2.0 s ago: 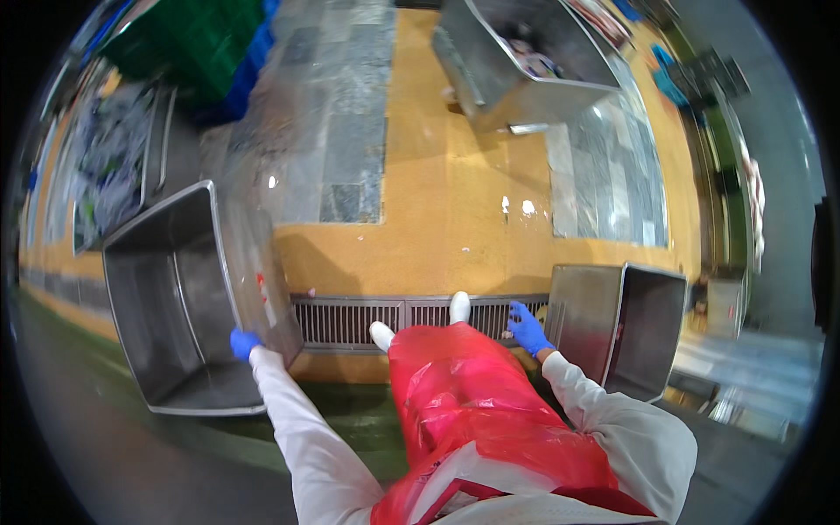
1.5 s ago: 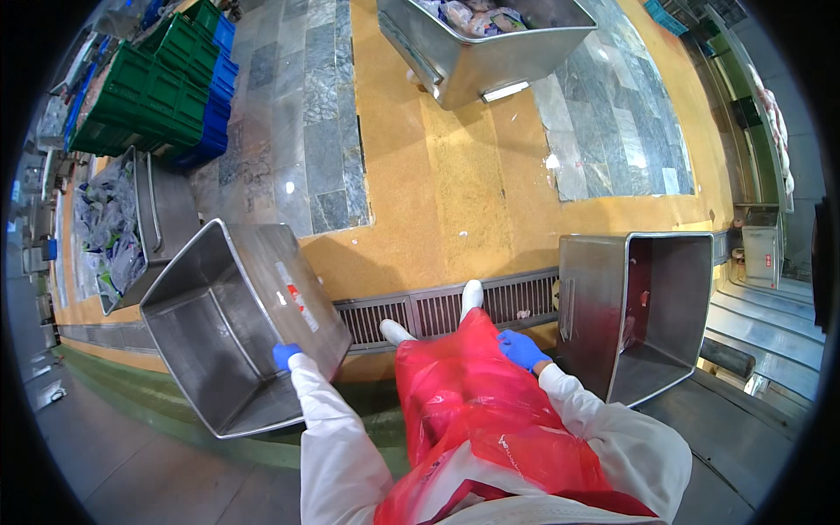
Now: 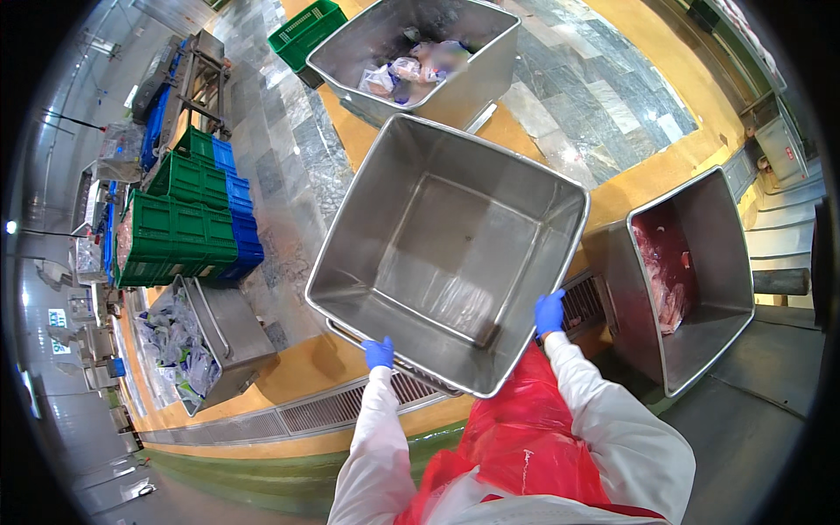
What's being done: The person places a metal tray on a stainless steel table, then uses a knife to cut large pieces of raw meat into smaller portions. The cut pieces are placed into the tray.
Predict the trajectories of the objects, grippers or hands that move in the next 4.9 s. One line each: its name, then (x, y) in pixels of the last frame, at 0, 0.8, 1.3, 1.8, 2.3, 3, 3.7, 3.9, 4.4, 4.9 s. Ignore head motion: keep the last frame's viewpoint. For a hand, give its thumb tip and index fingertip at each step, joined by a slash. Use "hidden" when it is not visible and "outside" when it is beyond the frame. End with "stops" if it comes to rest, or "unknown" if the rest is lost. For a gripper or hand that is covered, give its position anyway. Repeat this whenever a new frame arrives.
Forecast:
stainless steel wheeled tub: (449, 255) (449, 242) (461, 283) (469, 313) (444, 294) (329, 212) (270, 155) (256, 141) (238, 109) (235, 85)
left hand: (388, 337)/(369, 343) (456, 346)/(453, 351) (381, 380)/(368, 385) (448, 434)/(440, 443) (476, 403)/(483, 402) (350, 312)/(360, 317) (265, 241)/(272, 247) (251, 220)/(257, 225) (225, 171)/(225, 173) (210, 136)/(210, 139)
right hand: (541, 298)/(552, 294) (559, 217)/(570, 211) (579, 273)/(581, 269) (603, 308)/(621, 294) (567, 285)/(573, 288) (425, 189)/(435, 194) (334, 154)/(347, 158) (315, 141)/(324, 144) (280, 101)/(293, 108) (278, 84)/(283, 83)

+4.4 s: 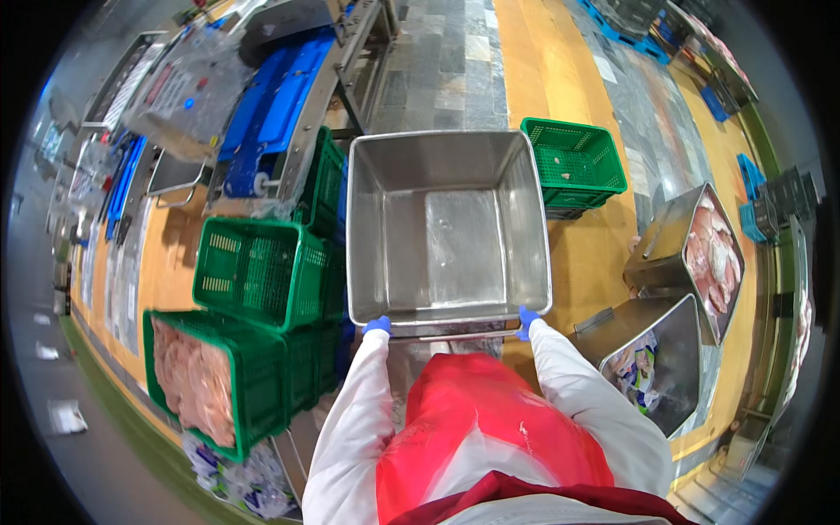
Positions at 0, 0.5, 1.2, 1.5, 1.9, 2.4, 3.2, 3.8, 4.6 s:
stainless steel wheeled tub: (446, 231) (441, 125) (488, 41) (515, 28) (566, 29) (622, 48) (695, 108) (738, 163) (766, 231)
left hand: (389, 332)/(383, 325) (365, 203)/(360, 200) (410, 67)/(402, 75) (457, 55)/(452, 61) (504, 46)/(504, 46) (571, 49)/(566, 50) (651, 95)/(647, 94) (702, 144)/(698, 143) (740, 200)/(739, 199)
right hand: (517, 305)/(519, 317) (511, 236)/(515, 238) (492, 144)/(495, 147) (498, 117)/(501, 120) (529, 90)/(529, 93) (570, 88)/(570, 92) (643, 133)/(640, 133) (697, 175)/(697, 186) (742, 231)/(737, 226)

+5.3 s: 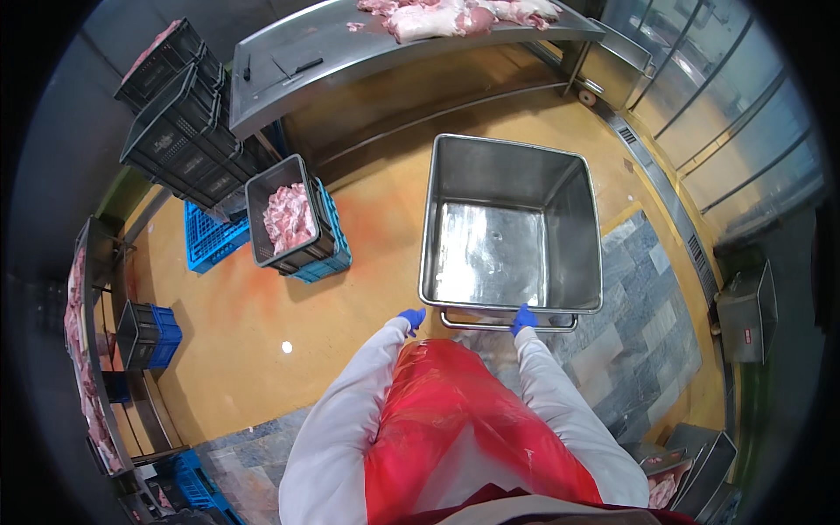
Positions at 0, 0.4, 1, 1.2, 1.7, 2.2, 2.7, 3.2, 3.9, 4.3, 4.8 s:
stainless steel wheeled tub: (509, 228) (517, 159) (475, 116) (468, 57) stops
large black-handled butcher knife: (297, 71) (297, 71) (297, 71) (297, 71) (299, 70) (323, 70) (474, 24) (496, 28) outside outside (288, 43)
T-handled honing steel rod: (280, 68) (280, 68) (280, 68) (280, 68) (287, 61) (262, 85) (259, 75) stops
large boneless pork leg: (436, 21) (436, 21) (436, 21) (436, 21) (436, 21) (436, 21) outside (444, 27) (393, 2) outside (330, 20)
left hand: (426, 310)/(418, 328) (367, 321)/(364, 332) (334, 156)/(331, 162) (331, 102)/(329, 110) (298, 85)/(297, 90) (264, 106)/(260, 113) (402, 20)/(403, 21) (440, 24)/(438, 28) (389, 2)/(391, 6) (359, 10)/(362, 13) (307, 57)/(319, 64)
right hand: (524, 305)/(518, 310) (472, 238)/(470, 242) (486, 211)/(493, 214) (472, 177)/(477, 183) (321, 58)/(325, 58) (339, 67)/(341, 69) (467, 32)/(470, 40) (477, 36)/(476, 38) outside outside (306, 41)/(308, 44)

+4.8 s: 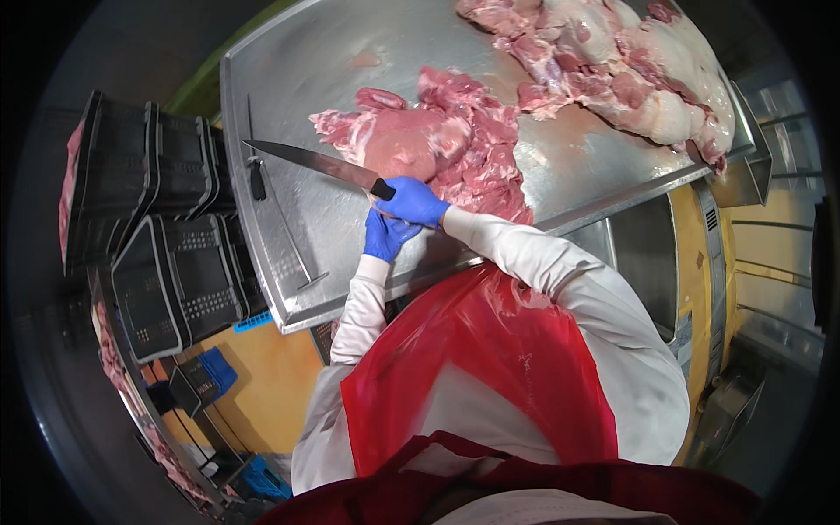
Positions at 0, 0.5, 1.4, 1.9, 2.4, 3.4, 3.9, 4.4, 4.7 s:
large black-handled butcher knife: (328, 167) (473, 149) (493, 147) (429, 188) (416, 201) (396, 215) (598, 171) (599, 185) (504, 101)
large boneless pork leg: (433, 144) (405, 148) (431, 111) (428, 112) (420, 115) (436, 108) (436, 108) (434, 101) (437, 117)
small rounded pork chunk: hidden hidden hidden hidden hidden (292, 225) (451, 228) (555, 269) (555, 269)
left hand: (377, 197)/(398, 196) (383, 176)/(336, 160) (399, 173)/(392, 147) (394, 173)/(375, 159) (384, 173)/(357, 163) (293, 228)/(292, 213) (485, 228)/(483, 218) (402, 84)/(391, 81) (382, 129)/(378, 132)
right hand: (380, 204)/(384, 202) (458, 201)/(463, 201) (513, 189)/(522, 186) (463, 216)/(468, 207) (429, 205)/(436, 200) (433, 236)/(440, 230) (594, 225)/(604, 217) (582, 240)/(591, 233) (505, 140)/(514, 137)

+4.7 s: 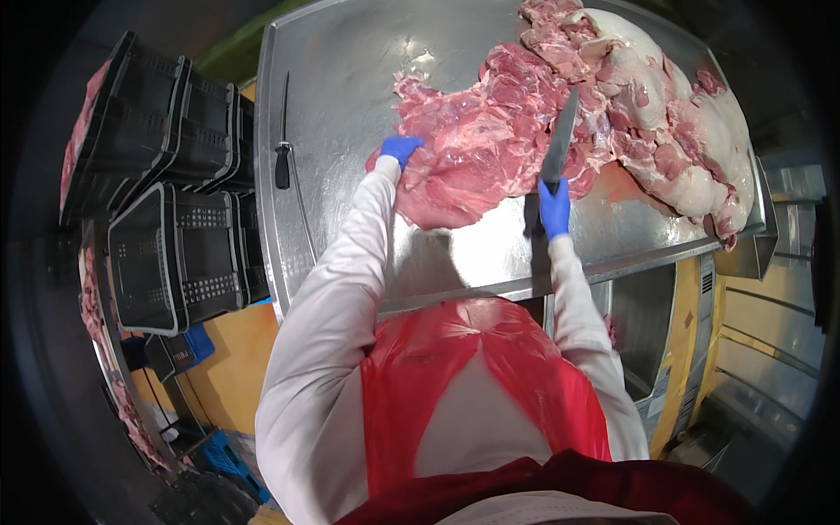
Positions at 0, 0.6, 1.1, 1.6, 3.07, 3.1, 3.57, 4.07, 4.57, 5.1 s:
large black-handled butcher knife: (558, 151) (480, 159) (471, 219) (508, 254) (493, 303) (493, 299) (430, 204) (464, 256) (463, 262) (413, 264)
large boneless pork leg: (479, 142) (499, 150) (486, 159) (488, 153) (478, 187) (477, 186) (478, 190) (479, 197) (498, 194) (498, 194)
long strip of pork: hidden hidden hidden hidden hidden hidden (439, 248) (425, 241) (415, 202) (350, 152)
left hand: (423, 142)/(417, 143) (457, 173)/(455, 177) (436, 173)/(441, 177) (430, 154)/(408, 126) (406, 217)/(423, 189) (409, 218)/(429, 193) (411, 238)/(412, 237) (413, 249)/(409, 249) (402, 221)/(402, 223) (392, 119)/(392, 128)
right hand: (544, 184)/(552, 183) (494, 196)/(499, 167) (479, 253)/(486, 219) (521, 308)/(527, 268) (517, 336)/(512, 300) (519, 337)/(514, 300) (465, 240)/(454, 210) (468, 271)/(460, 233) (459, 274)/(461, 230) (429, 292)/(421, 251)

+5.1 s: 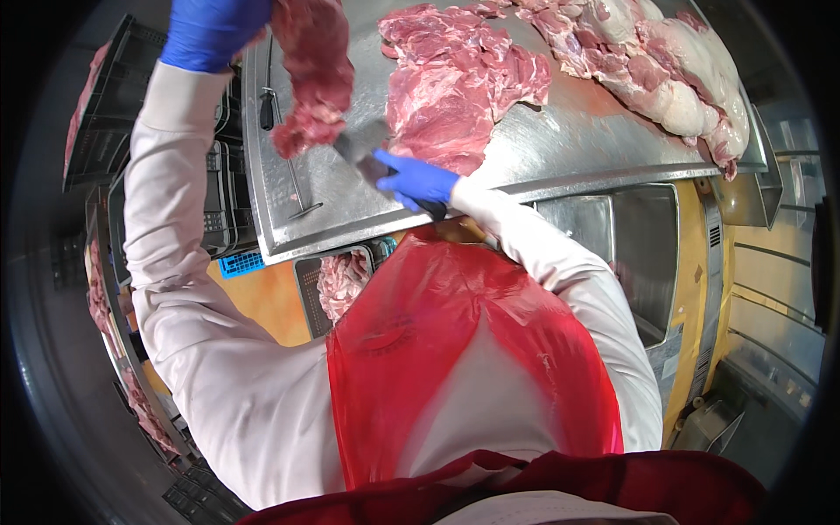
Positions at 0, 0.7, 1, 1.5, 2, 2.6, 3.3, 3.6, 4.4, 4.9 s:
large black-handled butcher knife: (374, 164) (736, 247) (685, 204) (468, 108) (394, 79) (471, 130) (408, 122) (429, 136) (381, 106) (361, 108)
large boneless pork leg: (453, 89) (453, 89) (453, 89) (406, 79) (392, 73) (397, 72) (395, 76) (387, 75) (392, 79) (390, 88)
long strip of pork: (312, 72) (636, 214) (576, 251) (576, 251) (576, 251) (576, 251) hidden hidden hidden hidden
left hand: outside (658, 208)/(652, 204) (528, 162)/(533, 143) (411, 142)/(411, 113) (397, 135)/(362, 111) (391, 93)/(352, 104) (379, 106)/(366, 107) (355, 123)/(356, 116) (370, 143)/(367, 129) (367, 157)/(369, 149)
right hand: (391, 187)/(384, 155) (706, 266)/(733, 258) (654, 252)/(673, 240) (492, 150)/(494, 113) (421, 105)/(414, 79) (502, 171)/(497, 139) (439, 149)/(425, 121) (468, 172)/(455, 139) (412, 127)/(401, 100) (400, 142)/(392, 116)

